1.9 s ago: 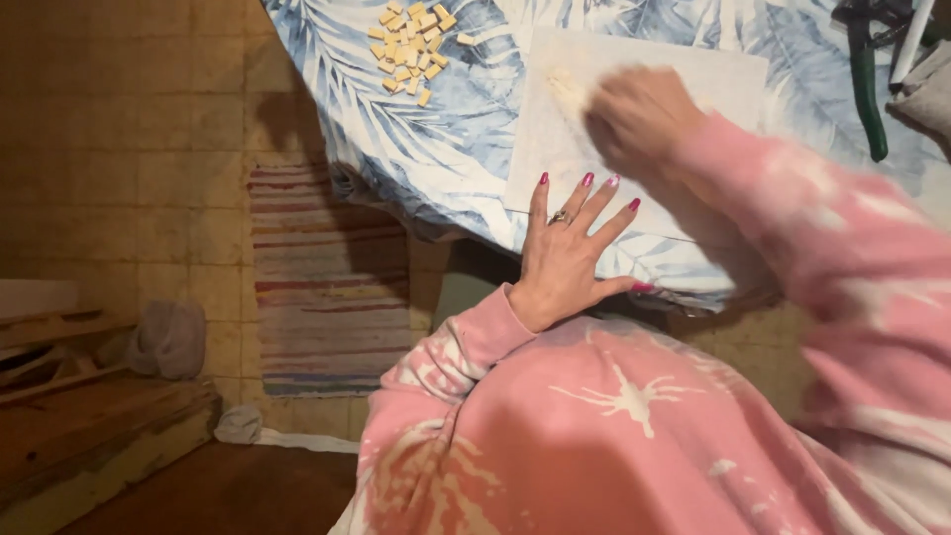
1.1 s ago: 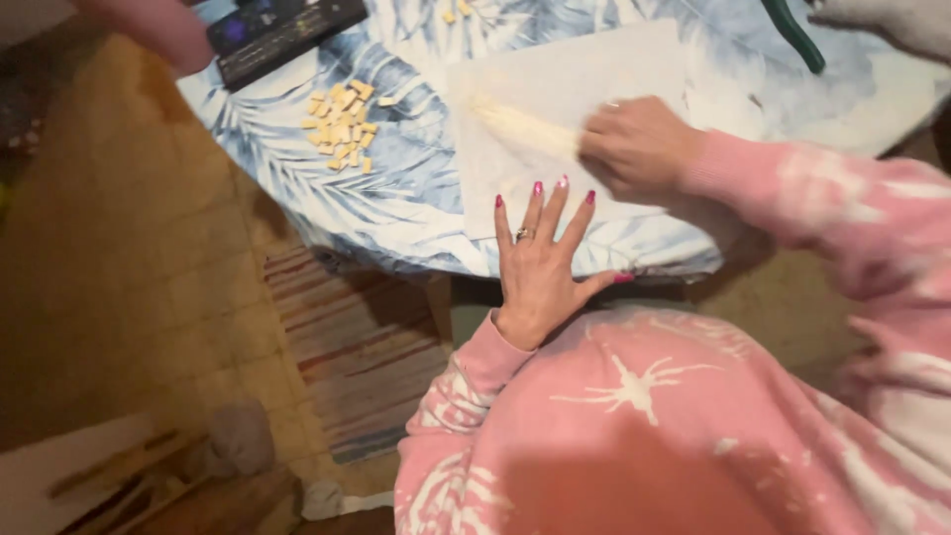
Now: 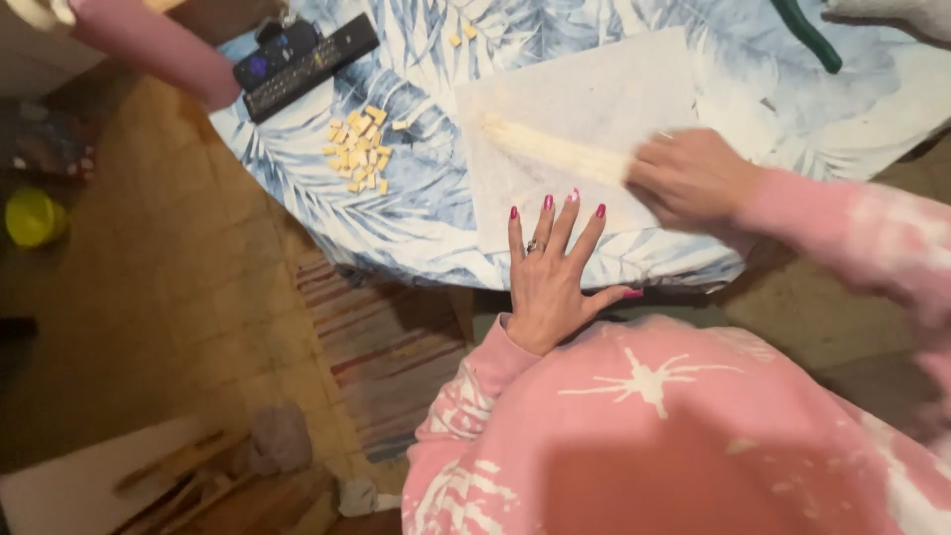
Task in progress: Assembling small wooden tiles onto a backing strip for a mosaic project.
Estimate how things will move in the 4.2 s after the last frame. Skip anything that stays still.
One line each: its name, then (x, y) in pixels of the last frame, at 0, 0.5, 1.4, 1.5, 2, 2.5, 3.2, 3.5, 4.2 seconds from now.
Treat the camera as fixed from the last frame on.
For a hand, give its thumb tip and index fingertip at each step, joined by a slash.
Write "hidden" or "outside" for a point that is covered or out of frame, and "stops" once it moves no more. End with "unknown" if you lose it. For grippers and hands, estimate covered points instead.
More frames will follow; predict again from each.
left hand: (632, 294)/(601, 210) (633, 288)/(598, 204) (597, 231)/(596, 193) (604, 236)/(599, 191) (646, 282)/(619, 207) (641, 291)/(610, 207) (641, 294)/(607, 209) (629, 239)/(601, 185) (604, 232)/(600, 187)
right hand: (635, 189)/(643, 183) (666, 187)/(678, 184) (607, 199)/(608, 214) (609, 204)/(612, 211) (588, 149)/(601, 149) (669, 185)/(678, 182) (686, 183)/(693, 177) (651, 187)/(657, 200) (640, 182)/(609, 207)

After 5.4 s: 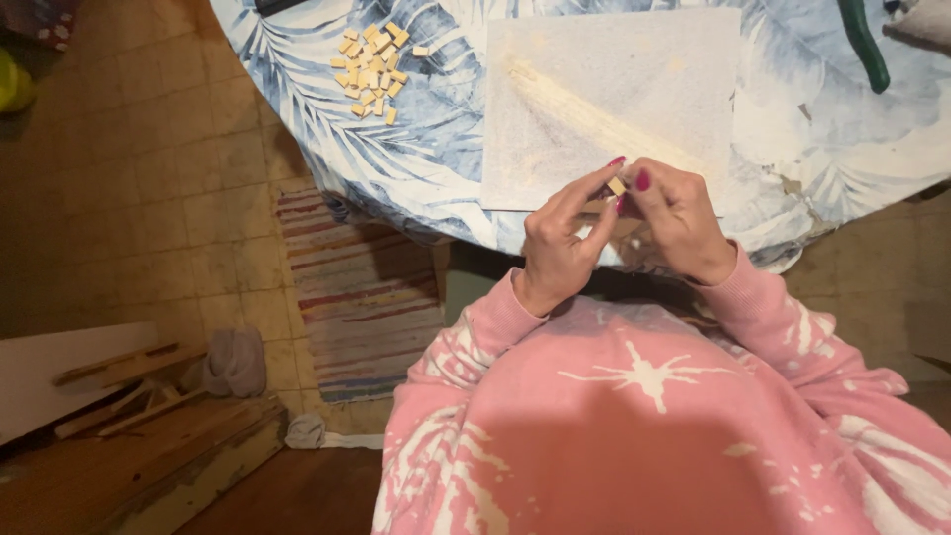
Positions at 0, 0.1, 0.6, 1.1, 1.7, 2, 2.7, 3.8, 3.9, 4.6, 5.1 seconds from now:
small wooden tile: (617, 186) (602, 182) (539, 166) (510, 135) hidden hidden (522, 129) (519, 134) (521, 134) (529, 138) (531, 138)
small wooden tile: outside outside outside outside outside outside (500, 122) (508, 129) (511, 131) (517, 133) (520, 132)
small wooden tile: outside outside outside outside hidden hidden hidden (546, 104) (543, 104) (532, 128) (538, 128)
left hand: (613, 202)/(613, 164) (611, 207)/(615, 165) (539, 182)/(543, 148) (512, 141)/(519, 125) (502, 138)/(508, 140) (499, 131)/(523, 116) (517, 123)/(545, 103) (475, 107)/(536, 101) (479, 107)/(540, 103) (484, 112)/(546, 106) (486, 106)/(547, 107)
right hand: (636, 173)/(613, 185) (618, 192)/(610, 189) (558, 35)/(554, 15) outside outside outside (539, 131)/(532, 113) (565, 112)/(559, 88) (561, 111)/(558, 86) (558, 139)/(540, 114) (563, 138)/(552, 108)

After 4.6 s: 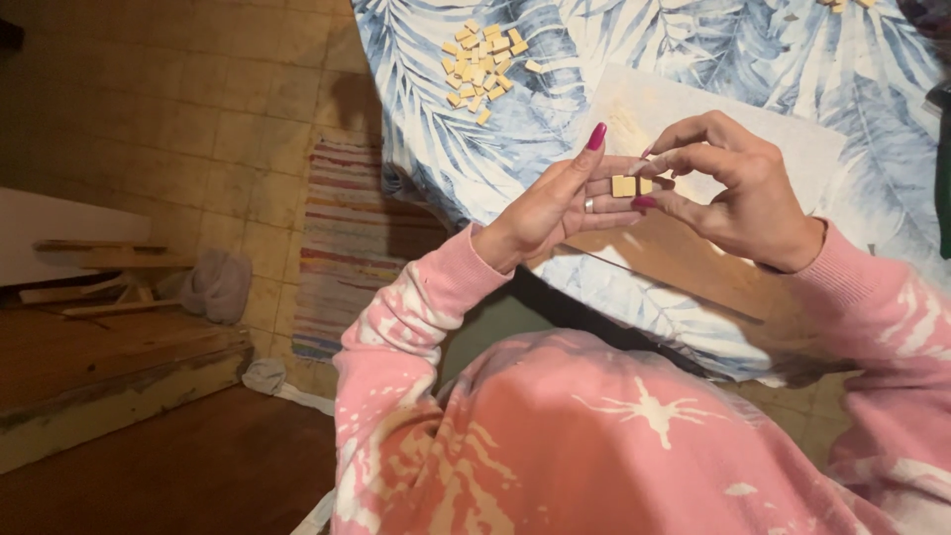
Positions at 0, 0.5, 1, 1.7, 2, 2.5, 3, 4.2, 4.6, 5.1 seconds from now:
small wooden tile: (618, 186) (618, 186) (620, 188) (620, 189) (621, 190) (622, 192) (630, 199) (631, 201) stops
small wooden tile: (630, 186) (630, 186) (631, 187) (630, 188) (631, 189) (631, 192) (639, 199) (642, 200) stops
small wooden tile: (645, 186) (643, 185) (642, 185) (641, 187) (642, 187) (643, 190) (651, 195) (653, 198) (654, 203) (654, 205)
left hand: (589, 147)/(643, 161) (592, 142)/(641, 161) (597, 145)/(646, 162) (595, 142)/(645, 166) (595, 144)/(646, 166) (596, 146)/(649, 172) (600, 152)/(658, 175) (602, 158)/(659, 179) stops
right hand: (651, 199)/(647, 171) (653, 199)/(657, 168) (649, 199)/(653, 169) (649, 195)/(655, 163) (649, 202)/(655, 165) (653, 210)/(661, 167) (646, 215)/(662, 174) (648, 223)/(665, 178) (649, 220)/(654, 186) (647, 221)/(651, 188)

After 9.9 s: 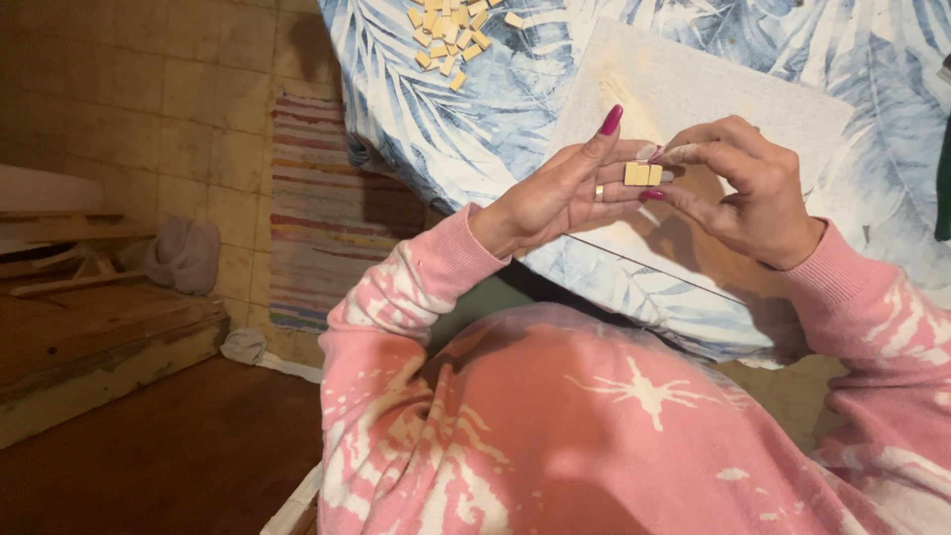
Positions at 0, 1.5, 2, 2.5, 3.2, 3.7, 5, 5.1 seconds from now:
small wooden tile: (642, 175) hidden outside outside outside hidden hidden hidden
small wooden tile: (655, 175) (728, 121) (710, 139) (704, 159) (702, 166) (699, 156) (697, 178) (694, 178)
left hand: (602, 130)/(656, 145) outside (696, 161)/(747, 104) (695, 166)/(701, 142) (686, 171)/(698, 151) (688, 179)/(697, 144) (675, 198)/(694, 166) (672, 197)/(695, 167)
right hand: (658, 192)/(666, 155) (740, 133)/(735, 119) (740, 147)/(767, 117) (761, 133)/(747, 144) (759, 155)/(705, 167) (706, 165)/(697, 156) (726, 155)/(683, 179) (719, 165)/(678, 188)

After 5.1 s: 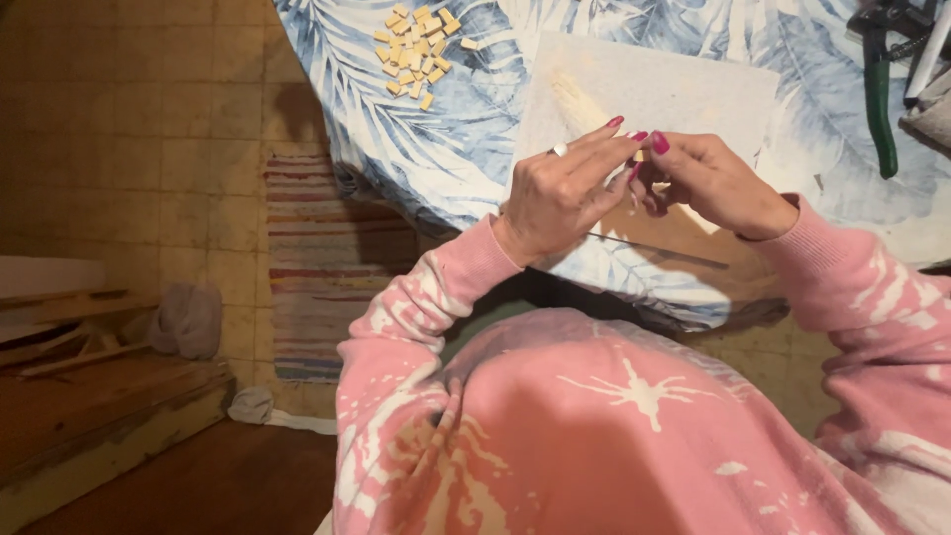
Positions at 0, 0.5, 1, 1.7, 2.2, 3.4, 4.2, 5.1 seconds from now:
left hand: (623, 172)/(635, 141) (622, 176)/(630, 141) (622, 199)/(622, 154) (627, 306)/(640, 234) (627, 301)/(642, 230) (640, 283)/(646, 214) (629, 306)/(641, 223) (628, 311)/(642, 228)
right hand: (659, 143)/(631, 170) (648, 155)/(638, 171) (649, 160)/(646, 179) (651, 173)/(654, 171) (694, 196)/(696, 195) (699, 227)/(712, 222) (693, 223)/(699, 225) (670, 201)/(677, 202)

